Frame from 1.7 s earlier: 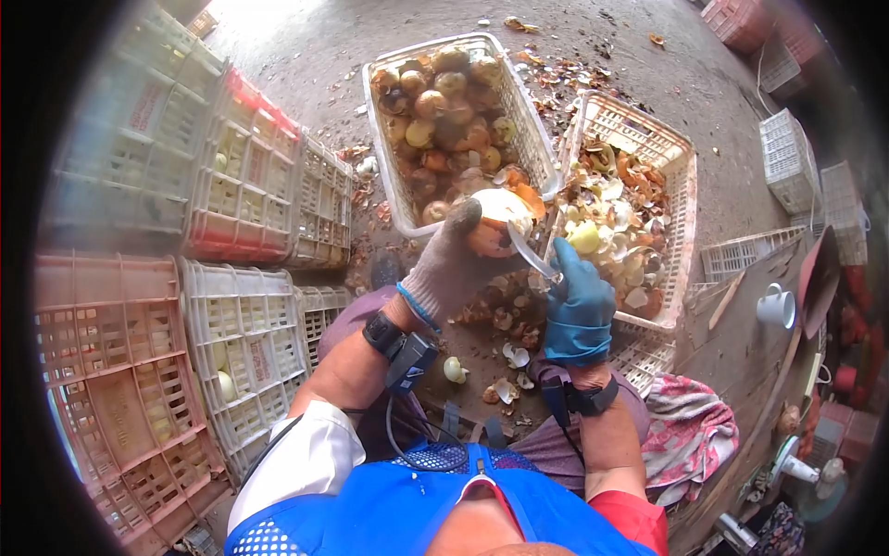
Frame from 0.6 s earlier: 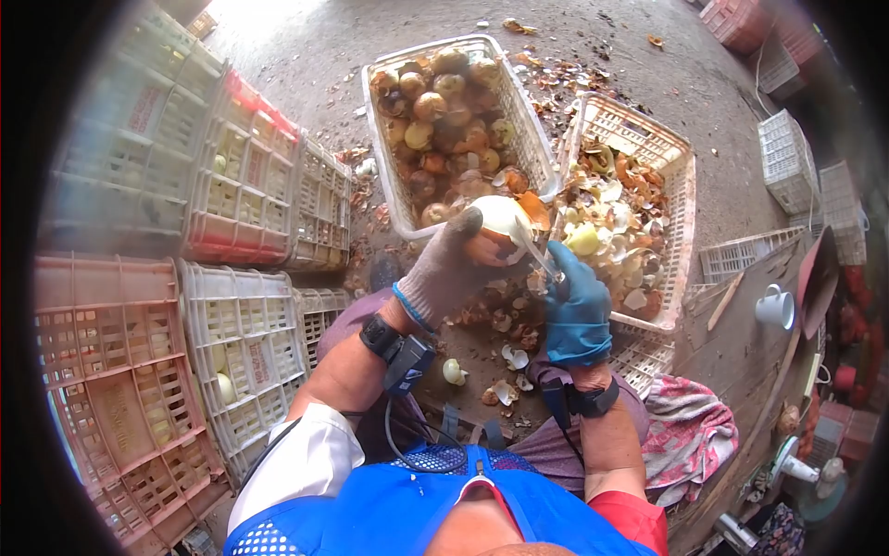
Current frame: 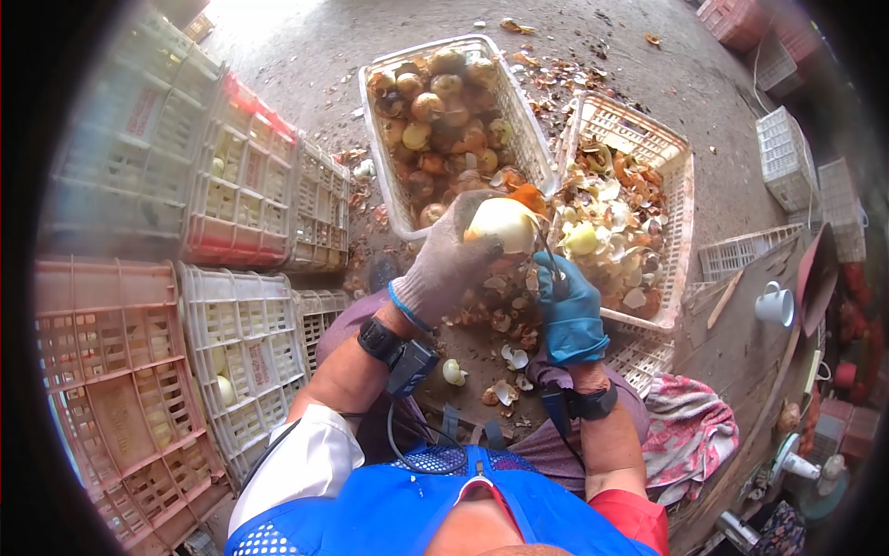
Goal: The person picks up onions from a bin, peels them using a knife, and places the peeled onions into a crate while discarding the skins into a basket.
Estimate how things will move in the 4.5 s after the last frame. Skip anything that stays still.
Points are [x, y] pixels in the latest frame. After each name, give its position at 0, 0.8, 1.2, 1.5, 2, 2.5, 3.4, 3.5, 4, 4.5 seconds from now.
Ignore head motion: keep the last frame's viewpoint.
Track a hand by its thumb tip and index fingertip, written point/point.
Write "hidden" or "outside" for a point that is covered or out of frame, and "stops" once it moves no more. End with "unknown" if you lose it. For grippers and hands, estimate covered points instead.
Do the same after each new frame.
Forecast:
onion: [501, 227] [516, 269] [515, 252] [521, 257] [503, 227] [492, 214] [520, 243] [525, 246] [529, 250] [508, 232]
curved knife: [547, 250] [597, 238] [588, 234] [629, 229] [570, 248] [528, 245] [556, 244] [574, 242] [609, 234] [539, 255]
left hand: [502, 239]/[502, 199] [527, 291]/[524, 225] [525, 265]/[521, 223] [518, 263]/[525, 225] [485, 220]/[512, 204] [483, 212]/[491, 188] [530, 265]/[511, 213] [535, 270]/[518, 214] [528, 243]/[517, 208] [494, 214]/[495, 190]
right hand: [539, 272]/[540, 256] [562, 255]/[574, 225] [558, 256]/[559, 245] [596, 247]/[598, 241] [553, 258]/[572, 225] [549, 280]/[549, 229] [551, 265]/[562, 230] [557, 261]/[564, 235] [582, 259]/[582, 239] [569, 282]/[561, 243]

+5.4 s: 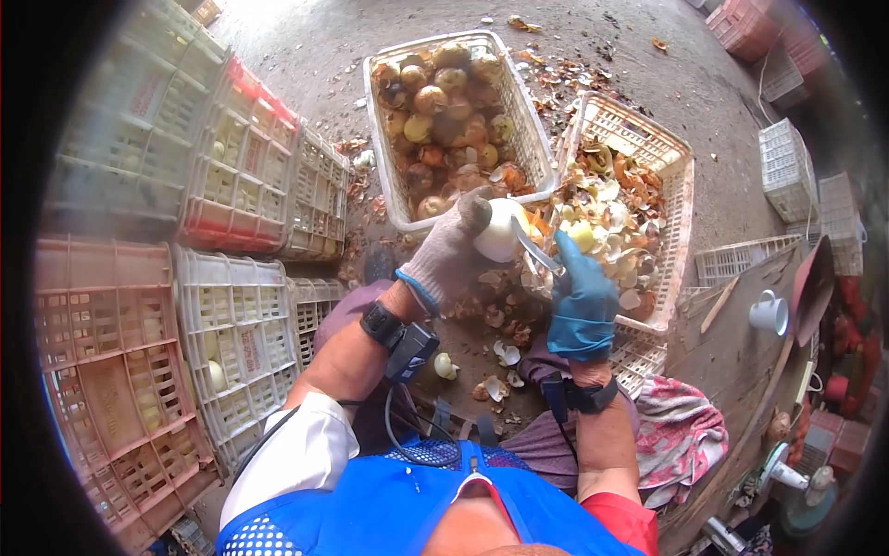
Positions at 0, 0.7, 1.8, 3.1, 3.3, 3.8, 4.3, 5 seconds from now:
onion: [500, 229] [494, 212] [522, 256] [505, 241] [498, 238] [496, 239] [498, 256] [510, 272]
curved knife: [538, 252] [527, 248] [592, 233] [576, 245] [538, 256] [556, 249] [567, 243] [601, 234]
left hand: [473, 199]/[495, 190] [469, 190]/[495, 178] [523, 260]/[516, 202] [486, 217]/[498, 190] [473, 205]/[496, 196] [466, 195]/[504, 202] [510, 247]/[499, 188] [515, 270]/[516, 207]
right hand: [561, 271]/[560, 241] [548, 279]/[553, 239] [567, 254]/[572, 246] [553, 260]/[564, 240] [559, 283]/[555, 245] [571, 271]/[571, 241] [545, 265]/[548, 243] [568, 255]/[578, 224]

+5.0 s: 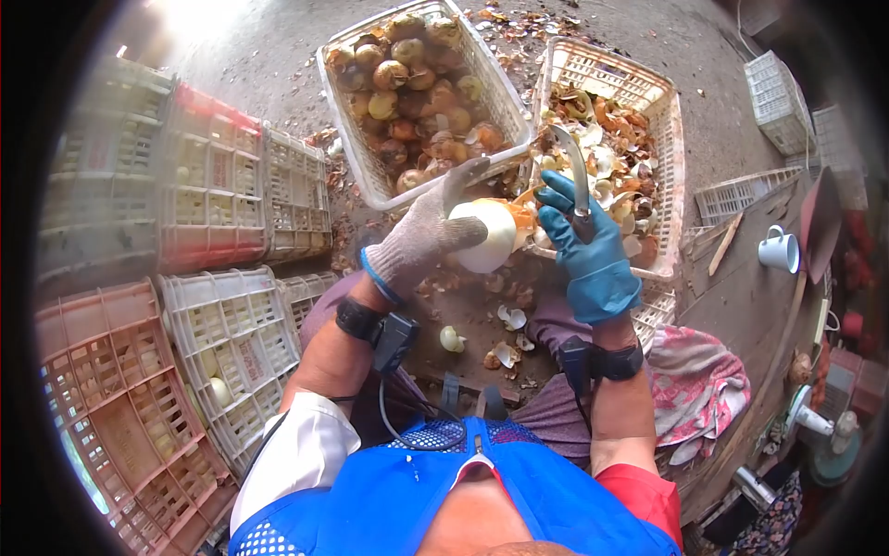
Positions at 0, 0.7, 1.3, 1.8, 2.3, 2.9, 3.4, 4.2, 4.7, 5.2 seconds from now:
onion: [483, 235] [490, 227] [476, 205] [442, 182] [451, 188] [448, 188] [467, 185] [453, 208] [364, 348] [381, 456]
curved knife: [578, 179] [574, 182] [654, 172] [476, 220] [483, 219] [545, 180] [529, 191] [537, 193] [462, 306] [464, 416]
left hand: [486, 233]/[482, 165] [499, 223]/[497, 186] [464, 191]/[471, 156] [395, 153]/[438, 157] [409, 157]/[442, 167] [449, 164]/[430, 148] [505, 213]/[420, 118] [470, 220]/[420, 151] [417, 386]/[289, 258] [411, 476]/[311, 388]
right hand: [543, 207]/[551, 172] [528, 213]/[526, 210] [600, 198]/[601, 183] [522, 235]/[499, 199] [536, 220]/[511, 184] [506, 212]/[511, 194] [492, 238]/[487, 225] [489, 240]/[486, 235] [492, 328]/[466, 301] [508, 434]/[469, 419]

